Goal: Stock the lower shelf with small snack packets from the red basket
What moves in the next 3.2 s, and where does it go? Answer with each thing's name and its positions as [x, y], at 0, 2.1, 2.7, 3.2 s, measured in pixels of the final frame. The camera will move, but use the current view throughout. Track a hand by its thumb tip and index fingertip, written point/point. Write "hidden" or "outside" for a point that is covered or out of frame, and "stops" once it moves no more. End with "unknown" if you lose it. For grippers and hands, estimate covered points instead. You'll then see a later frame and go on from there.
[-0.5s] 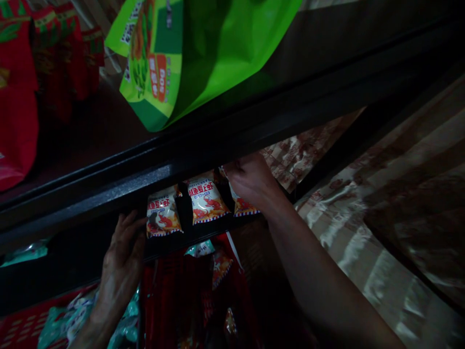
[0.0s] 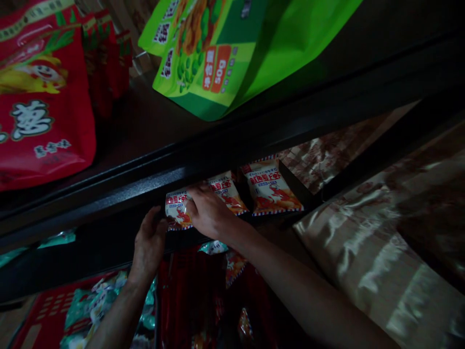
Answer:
right hand: [188, 199]/[179, 187] [170, 201]/[172, 176] [173, 203]/[176, 180] [177, 202]/[174, 174]

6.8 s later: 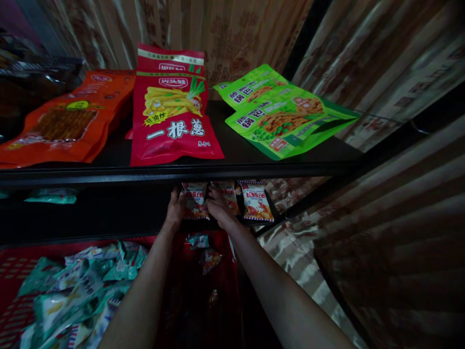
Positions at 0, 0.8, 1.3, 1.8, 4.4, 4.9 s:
white and orange shrimp snack packet: [211, 260] [211, 260] [211, 260] [211, 260] [196, 273] [202, 266]
left hand: [182, 193]/[177, 186] [182, 192]/[180, 186] [163, 195]/[167, 192] [133, 198]/[141, 196] unknown
right hand: [204, 199]/[208, 185] [203, 201]/[200, 189] [200, 193]/[200, 181] [147, 240]/[140, 232] [180, 342]/[163, 303] [200, 296]/[186, 285]

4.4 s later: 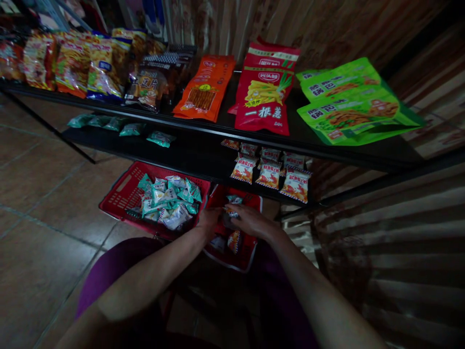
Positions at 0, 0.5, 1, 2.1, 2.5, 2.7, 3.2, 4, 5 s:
white and orange shrimp snack packet: [230, 217] [236, 214] [235, 209] [237, 212] [238, 207] [236, 205] [228, 208] [219, 203] [237, 208]
right hand: [233, 221]/[224, 207] [251, 205]/[241, 201] [253, 196]/[249, 201] unknown

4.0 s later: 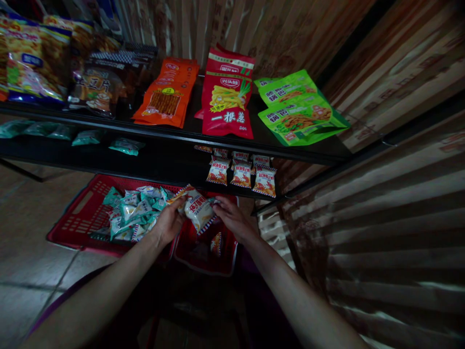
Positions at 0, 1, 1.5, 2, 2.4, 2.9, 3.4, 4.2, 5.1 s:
white and orange shrimp snack packet: [198, 208] [217, 211] [224, 216] [224, 217] [222, 218] [215, 222] [190, 195] [189, 195] [187, 192]
left hand: [186, 199]/[189, 196] [201, 215]/[202, 213] [210, 236]/[211, 238] [210, 241]/[213, 237] [209, 226]/[211, 226] [208, 223]/[206, 227] [187, 202]/[190, 200] [184, 202]/[189, 200] [191, 202]/[188, 194]
right hand: [212, 206]/[214, 198] [232, 190]/[230, 188] [231, 191]/[228, 193] [228, 192]/[225, 193] [224, 192]/[221, 196] [218, 193]/[216, 191] [211, 203]/[215, 199] [192, 210]/[195, 210] [205, 201]/[209, 200]

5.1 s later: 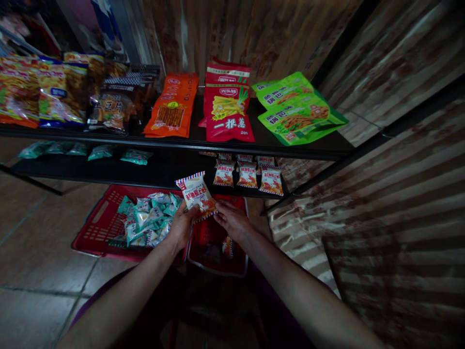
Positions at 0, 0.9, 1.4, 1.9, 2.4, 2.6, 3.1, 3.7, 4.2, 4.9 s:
white and orange shrimp snack packet: [197, 196] [195, 203] [199, 215] [203, 225] [212, 225] [210, 222] [197, 208] [195, 204] [197, 202] [193, 206]
left hand: [201, 205]/[198, 198] [176, 186]/[176, 195] [184, 192]/[186, 195] [190, 198]/[193, 201] [194, 198]/[193, 206] [192, 197]/[190, 207] [178, 192]/[179, 199] [173, 194]/[176, 196] [176, 196]/[177, 198] [181, 190]/[185, 195]
right hand: [214, 204]/[218, 203] [212, 207]/[214, 205] [213, 200]/[213, 196] [214, 197]/[212, 199] [218, 194]/[219, 197] [215, 196]/[215, 198] [210, 204]/[211, 204] [211, 208]/[215, 205] [212, 204]/[214, 201] [206, 218]/[195, 215]

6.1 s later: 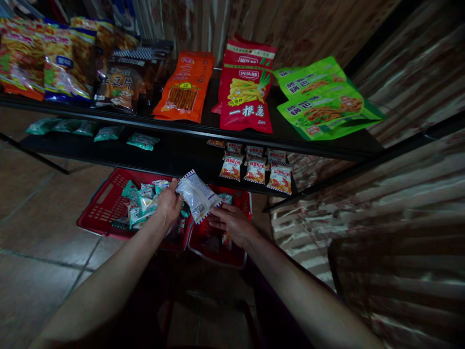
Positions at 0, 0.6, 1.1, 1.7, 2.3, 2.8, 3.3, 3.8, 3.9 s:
white and orange shrimp snack packet: [198, 196] [195, 193] [195, 191] [194, 191] [196, 196] [192, 200] [211, 189] [204, 190] [203, 190]
right hand: [208, 208]/[212, 209] [206, 210]/[209, 210] [215, 201]/[217, 202] [214, 203]/[217, 206] [218, 205]/[215, 190] [208, 214]/[204, 215] [221, 197]/[224, 198] [215, 201]/[219, 204] [215, 202]/[219, 205]

